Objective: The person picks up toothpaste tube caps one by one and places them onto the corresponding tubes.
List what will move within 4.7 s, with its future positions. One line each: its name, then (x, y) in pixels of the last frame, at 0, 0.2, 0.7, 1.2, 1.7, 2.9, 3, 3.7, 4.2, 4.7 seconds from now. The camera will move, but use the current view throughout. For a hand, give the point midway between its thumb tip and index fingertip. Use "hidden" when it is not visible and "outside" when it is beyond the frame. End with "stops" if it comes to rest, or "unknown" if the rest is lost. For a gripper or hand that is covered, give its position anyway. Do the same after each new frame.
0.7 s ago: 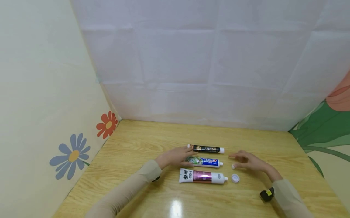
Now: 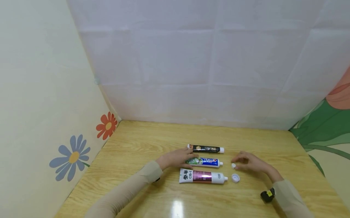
blue and green toothpaste tube: (202, 162) (202, 162) (202, 162) (203, 161) (203, 158) (202, 147) (201, 147) (203, 142) (202, 138) (203, 139)
small white cap: (234, 165) (233, 165) (233, 165) (232, 163) (234, 157) (234, 147) (234, 145) (231, 141) stops
left hand: (191, 162) (191, 162) (190, 163) (191, 160) (191, 158) (189, 147) (189, 146) (189, 143) stops
right hand: (228, 164) (227, 165) (226, 166) (226, 164) (227, 158) (227, 147) (226, 146) (224, 140) stops

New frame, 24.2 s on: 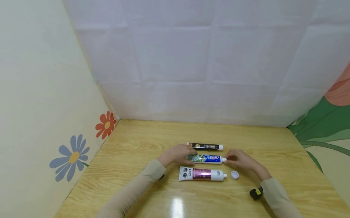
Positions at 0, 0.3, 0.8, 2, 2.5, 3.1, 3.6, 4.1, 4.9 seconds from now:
white and magenta toothpaste tube: (202, 174) (202, 174) (202, 174) (202, 174) (202, 174) (203, 175) (204, 176) (203, 175) (202, 164)
large white round cap: (235, 174) (235, 174) (235, 174) (235, 174) (235, 174) (236, 175) (236, 173) (234, 168) (233, 156)
left hand: (191, 160) (191, 159) (190, 158) (194, 171) (195, 175) (196, 175) (196, 176) (195, 174) (192, 164)
right hand: (218, 161) (218, 160) (220, 158) (225, 171) (226, 173) (227, 175) (227, 173) (225, 168) (225, 156)

